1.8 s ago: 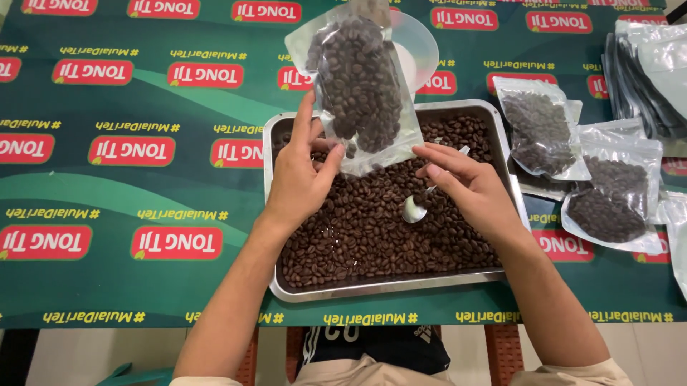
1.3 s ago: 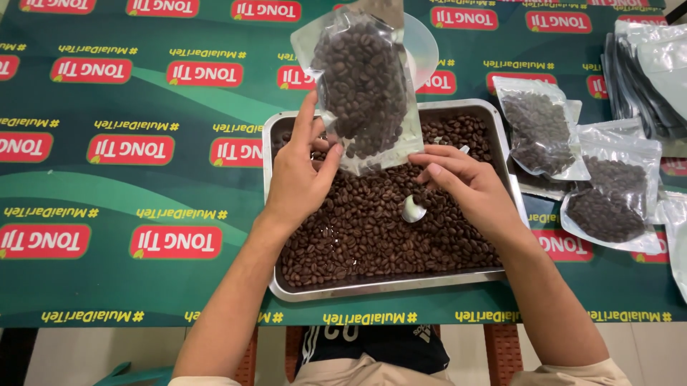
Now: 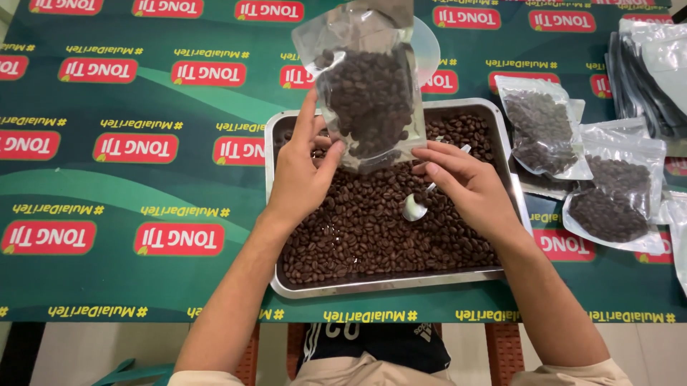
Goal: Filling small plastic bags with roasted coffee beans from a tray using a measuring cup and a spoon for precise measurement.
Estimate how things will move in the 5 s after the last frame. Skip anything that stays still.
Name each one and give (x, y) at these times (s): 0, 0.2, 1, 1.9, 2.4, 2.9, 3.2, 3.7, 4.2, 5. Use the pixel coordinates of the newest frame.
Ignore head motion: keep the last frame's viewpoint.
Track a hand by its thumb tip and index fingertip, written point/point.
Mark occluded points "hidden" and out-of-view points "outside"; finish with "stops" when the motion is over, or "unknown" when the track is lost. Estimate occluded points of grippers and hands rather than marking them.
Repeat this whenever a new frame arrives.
clear plastic zip pouch: (365, 88) (365, 85) (375, 84) (381, 95) (345, 79) (340, 83) (341, 81) (339, 99) (331, 92) (329, 87)
metal spoon: (432, 188) (432, 188) (432, 188) (432, 188) (432, 188) (440, 187) (449, 179) (466, 154) (424, 187) (483, 142)
left hand: (337, 145)/(309, 91) (330, 141)/(308, 92) (340, 143)/(323, 97) (355, 144)/(351, 122) (332, 129)/(333, 126) (332, 136)/(320, 120) (327, 131)/(322, 118) (320, 127)/(312, 127) (311, 115)/(306, 113) (310, 122)/(307, 118)
right hand: (430, 167)/(417, 151) (430, 171)/(418, 154) (437, 161)/(430, 140) (432, 165)/(418, 159) (440, 183)/(436, 174) (449, 188)/(457, 177) (461, 179)/(466, 172) (483, 151)/(484, 130) (446, 164)/(432, 166) (513, 128)/(501, 128)

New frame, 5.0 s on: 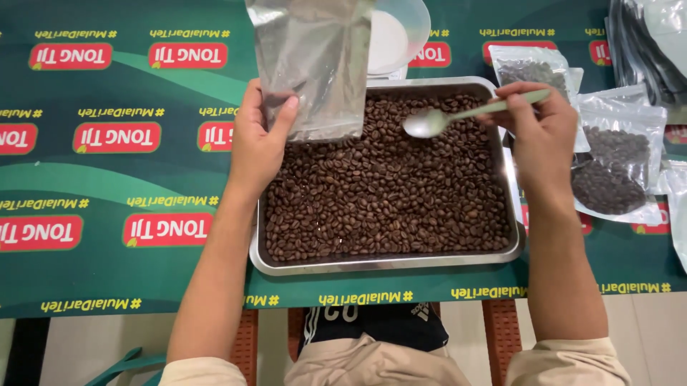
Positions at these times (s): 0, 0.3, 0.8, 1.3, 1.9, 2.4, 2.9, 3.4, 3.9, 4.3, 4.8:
clear plastic zip pouch: (311, 62) (324, 61) (335, 71) (388, 131) (407, 171) (387, 124) (382, 203) (386, 224) (396, 222) (393, 218) (389, 221)
metal spoon: (472, 112) (487, 102) (478, 121) stops
left hand: (293, 100)/(290, 97) (299, 102)/(295, 97) (318, 120)/(312, 85) (353, 171)/(364, 152) (377, 196)/(372, 157) (323, 112)/(316, 101) (361, 162)/(349, 148) (369, 173)/(362, 167) (365, 170)/(359, 169) (365, 167)/(361, 162) (365, 169)/(360, 162)
right hand: (506, 98)/(494, 99) (524, 89)/(512, 87) (518, 99)/(536, 100) (469, 131)/(465, 88) (477, 119)/(457, 123) (450, 141)/(451, 141) (429, 161)/(412, 138) (408, 170)/(413, 179) (403, 177)/(418, 180) (408, 175)/(426, 182) (410, 174)/(422, 183)

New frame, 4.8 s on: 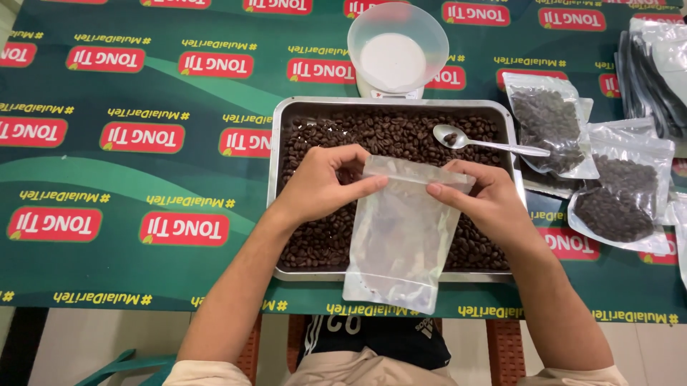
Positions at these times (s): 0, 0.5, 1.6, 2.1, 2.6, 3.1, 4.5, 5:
clear plastic zip pouch: (403, 234) (400, 254) (391, 250) (394, 219) (416, 173) (439, 168) (601, 237) outside
left hand: (382, 183)/(378, 175) (390, 195)/(386, 195) (387, 190)/(387, 183) (374, 161)/(366, 171) (383, 206)/(375, 193) (385, 201)/(386, 186) (594, 255)/(604, 195) outside
right hand: (425, 190)/(436, 199) (414, 206)/(416, 184) (415, 202)/(417, 169) (438, 182)/(446, 161) (481, 157)/(492, 162) (474, 150)/(482, 148) (648, 278)/(661, 249) outside

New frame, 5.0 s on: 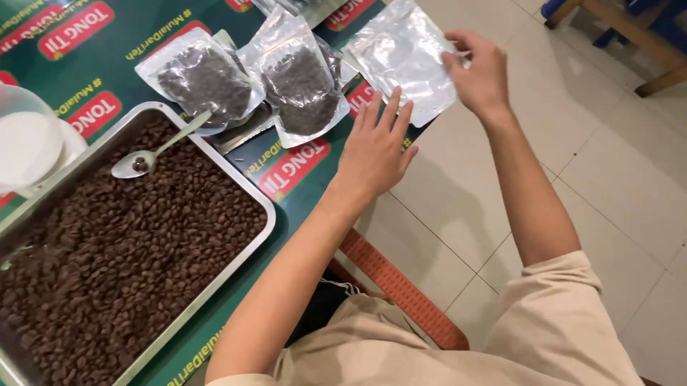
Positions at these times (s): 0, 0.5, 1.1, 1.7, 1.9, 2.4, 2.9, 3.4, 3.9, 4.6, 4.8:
clear plastic zip pouch: (298, 84) (302, 83) (344, 78) outside outside (68, 236) (71, 248) (71, 255) (80, 257) (81, 254) (87, 252)
left hand: (416, 147)/(409, 102) (355, 131)/(346, 124) (243, 181)/(228, 156) outside outside outside (10, 315)/(12, 304) (39, 303)/(42, 327) (43, 296)/(53, 320) (48, 294)/(50, 316) (54, 294)/(56, 311)
right hand: (447, 53)/(446, 37) (363, 69)/(368, 71) (338, 124)/(360, 131) outside (14, 289)/outside (66, 272)/(56, 244) (91, 289)/(72, 265) (73, 289)/(89, 292) (79, 293)/(94, 286) (89, 270)/(102, 274) (83, 273)/(87, 278)

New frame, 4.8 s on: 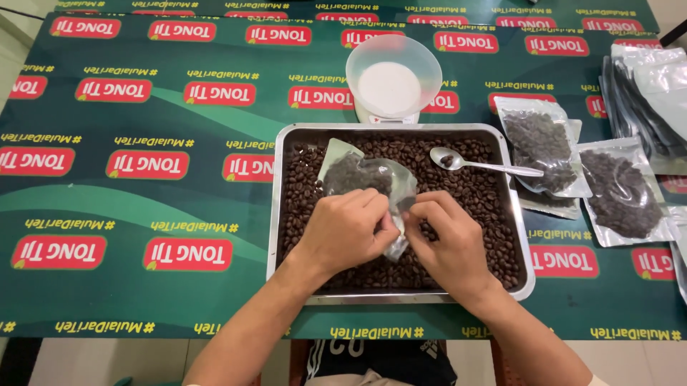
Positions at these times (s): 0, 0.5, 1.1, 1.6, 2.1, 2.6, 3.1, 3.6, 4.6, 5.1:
clear plastic zip pouch: (371, 187) (377, 190) (406, 185) (415, 147) (371, 155) (383, 166) (379, 168) (381, 161) (335, 155) (371, 161)
left hand: (385, 212)/(373, 224) (401, 221)/(383, 234) (347, 154)/(328, 137) (337, 146)/(346, 143) (366, 178)/(315, 137) (368, 177)/(325, 124) (369, 181)/(328, 128) (359, 179)/(342, 139) (317, 164)/(297, 128) (352, 183)/(331, 132)
right hand: (406, 214)/(414, 223) (414, 214)/(399, 188) (419, 226)/(447, 161) (442, 199)/(471, 137) (419, 230)/(415, 190) (448, 206)/(443, 225) (446, 191)/(431, 182) (438, 192)/(423, 188) (430, 197)/(417, 180) (430, 204)/(427, 177)

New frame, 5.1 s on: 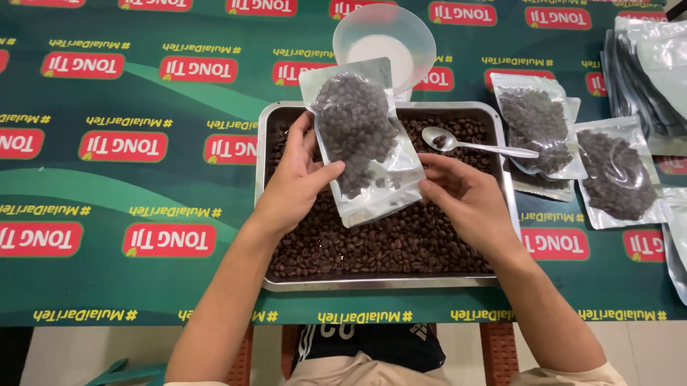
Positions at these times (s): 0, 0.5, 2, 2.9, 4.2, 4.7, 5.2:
clear plastic zip pouch: (361, 142) (362, 136) (368, 134) (379, 129) (373, 124) (377, 113) (375, 112)
left hand: (341, 165)/(318, 110) (340, 158)/(318, 104) (338, 150)/(314, 103) (348, 163)/(335, 109) (340, 153)/(321, 106) stops
right hand: (422, 187)/(420, 159) (423, 182)/(424, 161) (420, 185)/(423, 165) (424, 183)/(429, 171) (427, 180)/(432, 161) (426, 178)/(428, 165) (430, 178)/(426, 164)

